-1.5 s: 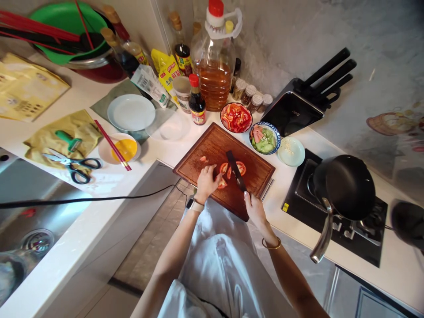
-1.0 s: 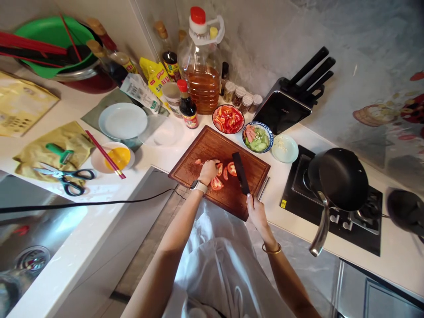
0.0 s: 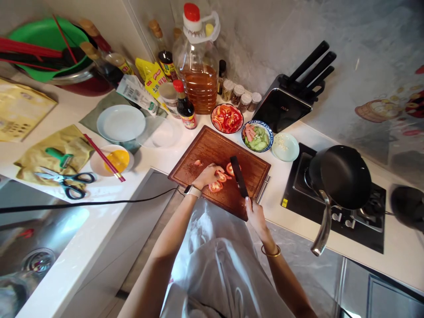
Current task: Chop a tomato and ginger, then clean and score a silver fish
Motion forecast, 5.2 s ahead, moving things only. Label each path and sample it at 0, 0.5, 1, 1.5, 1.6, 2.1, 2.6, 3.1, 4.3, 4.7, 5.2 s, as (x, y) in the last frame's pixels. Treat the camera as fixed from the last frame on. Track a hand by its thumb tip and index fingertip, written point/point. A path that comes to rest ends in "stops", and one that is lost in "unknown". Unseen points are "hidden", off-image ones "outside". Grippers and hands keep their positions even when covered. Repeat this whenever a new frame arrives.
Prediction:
black kitchen knife: (239, 178) (234, 182) (234, 183) (239, 182) (239, 182) (238, 182) (232, 183) (229, 175) (229, 178) (229, 176) (233, 186)
left hand: (216, 175)/(224, 172) (219, 187)/(223, 176) (215, 179)/(219, 177) (225, 179)/(228, 175) (230, 181)/(230, 176) (227, 189)/(227, 178) (215, 198)/(218, 177) (228, 193)/(216, 175) (223, 191)/(218, 175) (226, 187)/(219, 175) (223, 187)/(221, 178)
right hand: (248, 198)/(244, 206) (243, 201)/(242, 208) (243, 202)/(243, 208) (248, 202)/(246, 210) (248, 203)/(247, 210) (246, 203)/(244, 210) (240, 199)/(241, 206) (238, 188)/(239, 193) (238, 193)/(238, 197) (239, 193)/(239, 197) (243, 201)/(246, 208)

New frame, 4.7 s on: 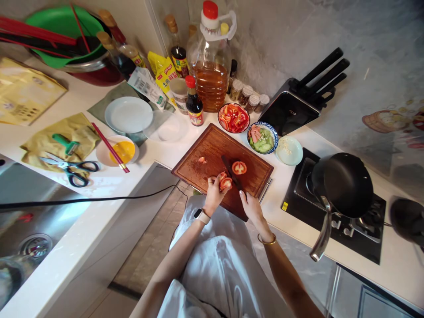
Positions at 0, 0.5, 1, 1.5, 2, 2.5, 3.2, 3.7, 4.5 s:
black kitchen knife: (233, 175) (235, 186) (232, 185) (227, 176) (234, 174) (233, 172) (231, 173) (231, 176) (229, 184)
left hand: (228, 186)/(222, 174) (225, 185)/(224, 177) (225, 183)/(226, 179) (224, 186)/(224, 182) (225, 185)/(225, 177) (228, 174)/(229, 176) (229, 175)/(230, 177) (219, 180)/(220, 176) (219, 178)/(219, 176)
right hand: (241, 192)/(240, 196) (245, 201)/(247, 208) (241, 197)/(245, 202) (237, 190)/(239, 193) (244, 191)/(244, 196) (240, 190)/(240, 196) (236, 189)/(237, 195) (239, 196)/(239, 200) (236, 201)/(237, 207)

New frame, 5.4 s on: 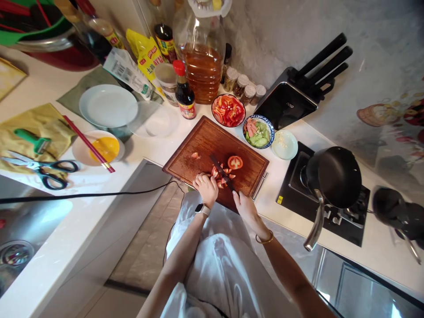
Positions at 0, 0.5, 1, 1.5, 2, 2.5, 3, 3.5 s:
black kitchen knife: (224, 175) (224, 180) (216, 178) (223, 166) (224, 182) (221, 178) (221, 172) (219, 183)
left hand: (212, 177)/(212, 175) (212, 177)/(213, 175) (211, 178)/(212, 174) (211, 178)/(211, 175) (217, 189)/(214, 187) (217, 189)/(216, 188) (214, 186)/(213, 183) (213, 186)/(213, 185)
right hand: (234, 193)/(235, 197) (233, 195)/(236, 199) (226, 191)/(230, 195) (232, 185)/(230, 189) (234, 202)/(234, 206) (229, 196)/(229, 198) (231, 191)/(232, 195) (229, 201)/(232, 205)

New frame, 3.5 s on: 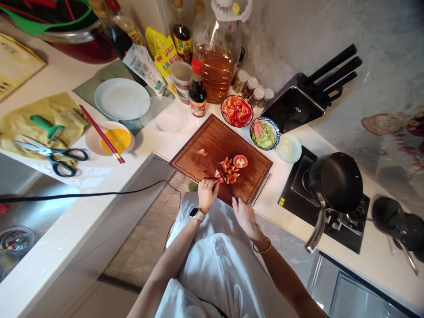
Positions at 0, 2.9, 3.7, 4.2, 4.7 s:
black kitchen knife: (225, 180) (236, 170) (229, 178) (230, 180) (229, 183)
tomato half: (240, 162) (223, 173) stops
left hand: (219, 183)/(219, 182) (226, 179)/(220, 163) (224, 179)/(219, 167) (223, 182)/(217, 170) (225, 182)/(219, 174)
right hand: (234, 199)/(236, 203) (243, 188)/(240, 193) (238, 196)/(238, 201) (238, 196)/(238, 202) (237, 200)/(238, 203)

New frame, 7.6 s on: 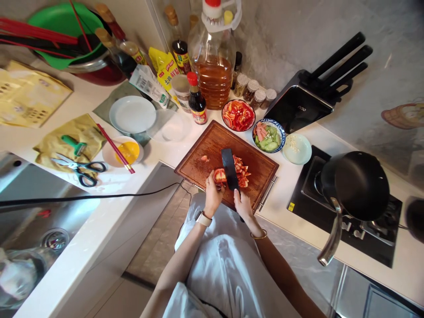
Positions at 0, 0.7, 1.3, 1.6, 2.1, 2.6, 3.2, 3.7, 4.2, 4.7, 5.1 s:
black kitchen knife: (231, 170) (232, 169) (228, 175) (227, 174) (225, 180) (232, 181) (227, 170) (228, 179) (229, 184) (223, 173) (230, 171)
right hand: (236, 190)/(232, 195) (237, 188)/(234, 193) (237, 196)/(238, 200) (237, 193)/(238, 197) (235, 197)/(237, 202) (240, 199)/(241, 204) (235, 187)/(235, 190) (238, 199)/(240, 204) (238, 202)/(240, 206) (232, 193)/(232, 195) (238, 193)/(238, 197)

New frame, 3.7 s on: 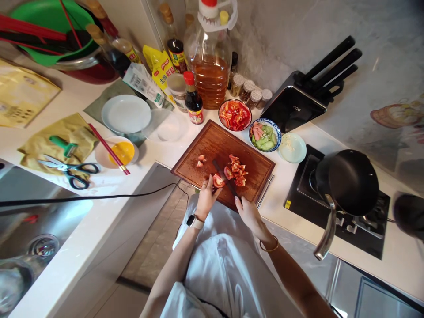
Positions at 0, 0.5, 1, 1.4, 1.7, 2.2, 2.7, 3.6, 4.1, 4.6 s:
black kitchen knife: (225, 178) (227, 184) (220, 173) (228, 171) (223, 175) (216, 173) (238, 178) (235, 179) (233, 167) (228, 175)
left hand: (220, 187)/(213, 174) (220, 186)/(214, 176) (218, 186)/(214, 175) (220, 184)/(217, 178) (215, 178)/(215, 175) (227, 170)/(228, 176) unknown
right hand: (236, 198)/(238, 203) (236, 201)/(237, 205) (230, 192)/(230, 194) (236, 192)/(235, 197) (230, 192)/(232, 194) (228, 195)/(233, 196) (245, 200)/(244, 206) (240, 201)/(240, 204) (237, 188)/(237, 189) (234, 194)/(234, 197)

